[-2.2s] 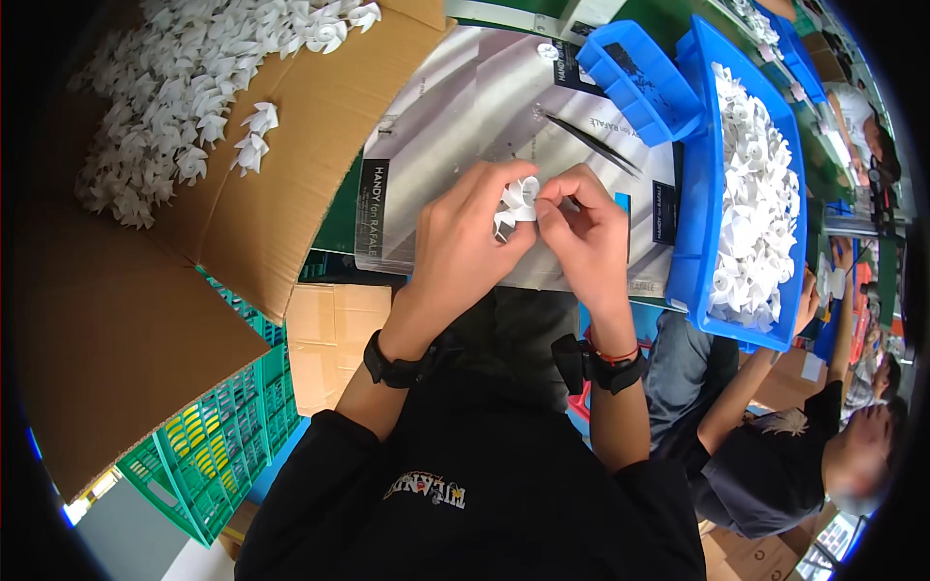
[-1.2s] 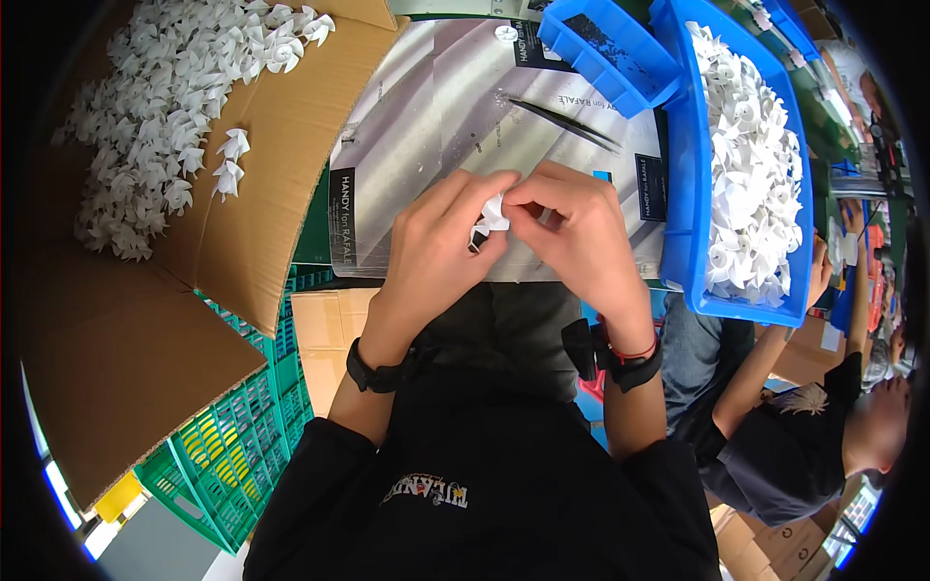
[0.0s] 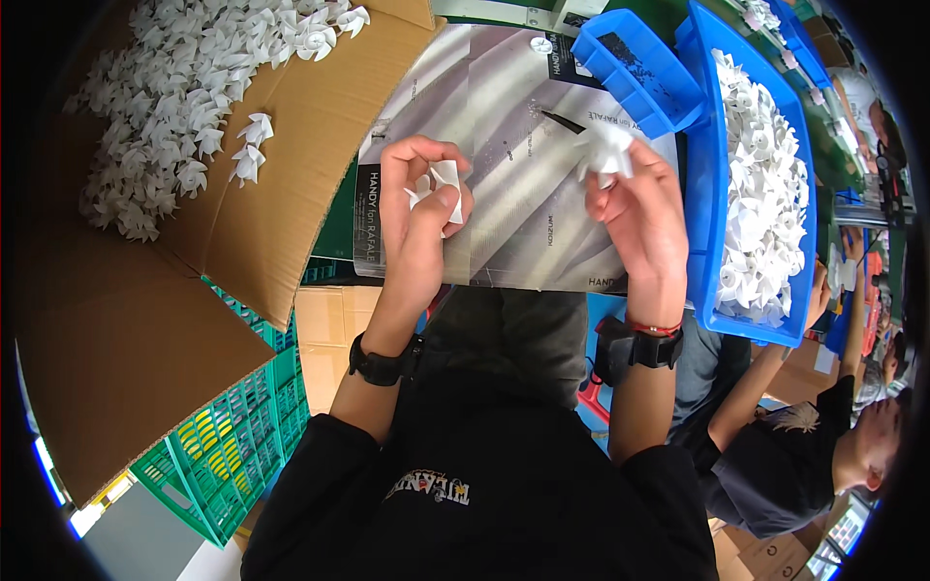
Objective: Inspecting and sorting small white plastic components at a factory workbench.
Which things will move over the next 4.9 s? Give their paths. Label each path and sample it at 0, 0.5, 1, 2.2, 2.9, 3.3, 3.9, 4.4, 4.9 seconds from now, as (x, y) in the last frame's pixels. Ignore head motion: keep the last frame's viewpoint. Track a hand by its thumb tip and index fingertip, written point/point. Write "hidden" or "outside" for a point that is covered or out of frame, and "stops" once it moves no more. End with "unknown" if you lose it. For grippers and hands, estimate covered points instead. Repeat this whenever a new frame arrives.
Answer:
white plastic pinwheel piece: (439, 192) (454, 202) (460, 199) (515, 211) (435, 187) (429, 166) (419, 133) (465, 133) (464, 136)
left hand: (452, 185)/(449, 150) (440, 172)/(447, 148) (444, 173)/(456, 146) (514, 175)/(530, 154) (388, 171)/(420, 151) (407, 149)/(422, 135) (392, 129)/(412, 108) (444, 143)/(449, 104) (451, 154)/(451, 110)
right hand: (621, 161)/(598, 133) (537, 152)/(534, 147) (535, 161)/(536, 155) (529, 224)/(529, 210) (527, 155)/(524, 145) (498, 172)/(495, 165) (483, 156)/(486, 156) (484, 169)/(498, 163) (480, 175)/(495, 165)

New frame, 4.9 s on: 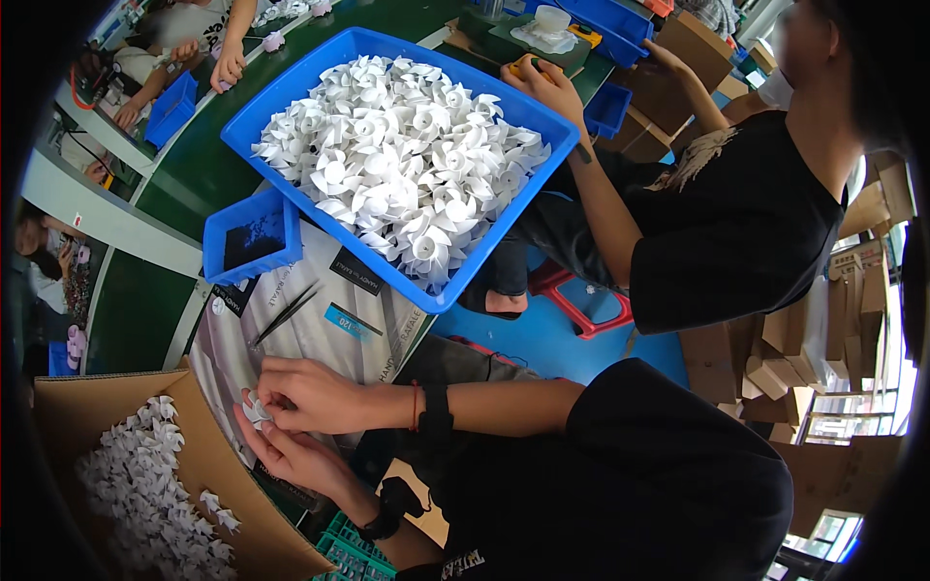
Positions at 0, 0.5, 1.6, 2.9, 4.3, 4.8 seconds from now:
white plastic pinwheel piece: (209, 501) (209, 501) (219, 498) (262, 451) (277, 429) hidden
white plastic pinwheel piece: (228, 520) (228, 520) hidden (285, 455) (297, 445) (272, 450)
left hand: (265, 424)/(242, 403) (279, 414)/(256, 391) (241, 478)/(217, 482) (242, 456)/(255, 420) (265, 423)/(288, 395) (257, 436)/(242, 434)
right hand: (281, 418)/(280, 403) (291, 400)/(290, 394) (304, 363)/(299, 362) (285, 365)/(280, 361) (311, 409)/(304, 412) (256, 367)/(259, 374)

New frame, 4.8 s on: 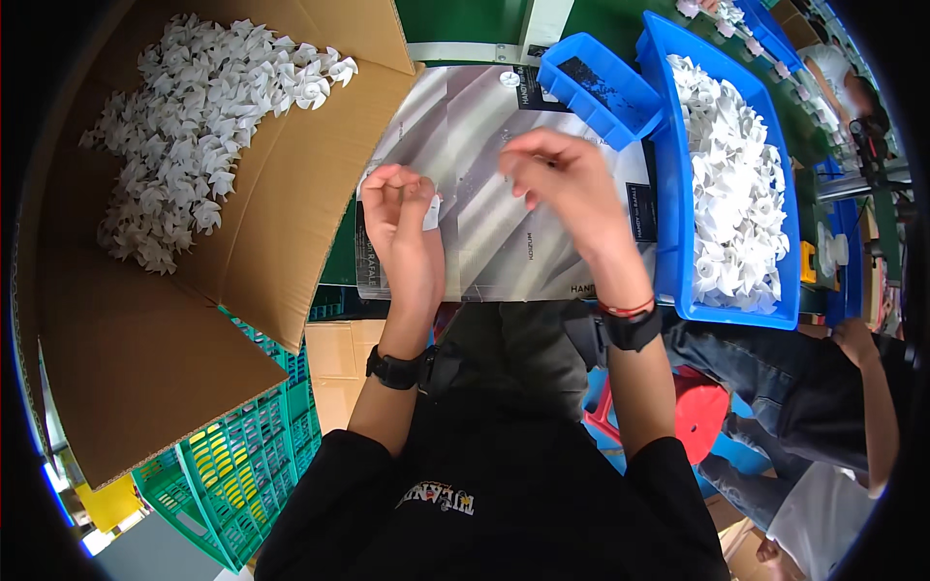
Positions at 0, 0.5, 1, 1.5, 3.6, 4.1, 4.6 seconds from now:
white plastic pinwheel piece: (430, 212) (412, 206) (471, 209) (471, 214) (753, 95) hidden hidden
left hand: (419, 184)/(401, 164) (385, 184)/(392, 163) (456, 180)/(485, 167) (458, 181)/(489, 168) (466, 193)/(494, 189) (469, 192)/(495, 190) (488, 197)/(506, 192)
right hand: (524, 152)/(513, 157) (461, 190)/(463, 180) (482, 214)/(483, 207) (484, 217)/(486, 212) (747, 91)/(758, 78) (731, 106)/(742, 80) (748, 123)/(759, 97)

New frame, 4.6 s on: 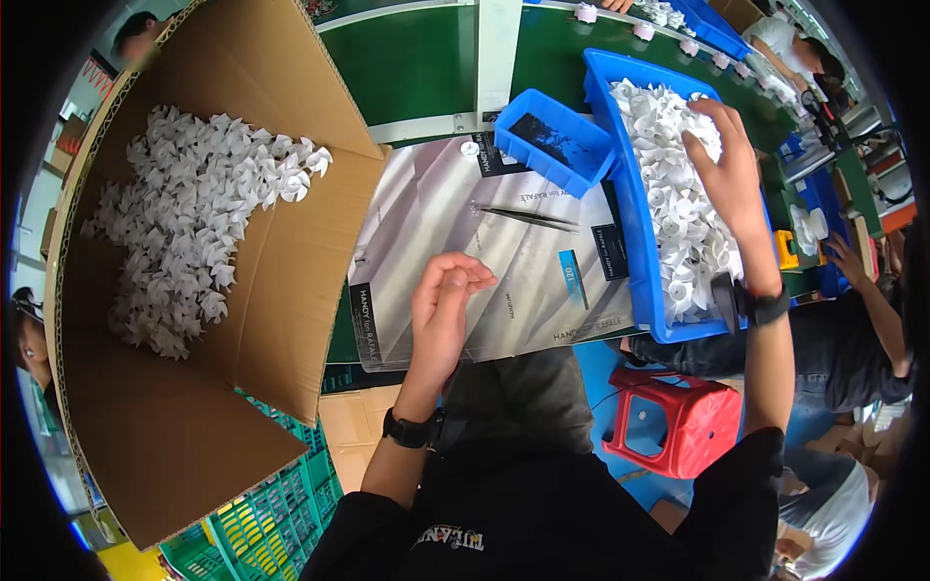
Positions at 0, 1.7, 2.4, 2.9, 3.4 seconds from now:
small blue bin of black parts: (554, 141) (528, 157) (532, 154) (543, 146) (543, 146)
left hand: (460, 272)/(476, 263) (487, 198)/(488, 190) (492, 189)/(492, 170) unknown

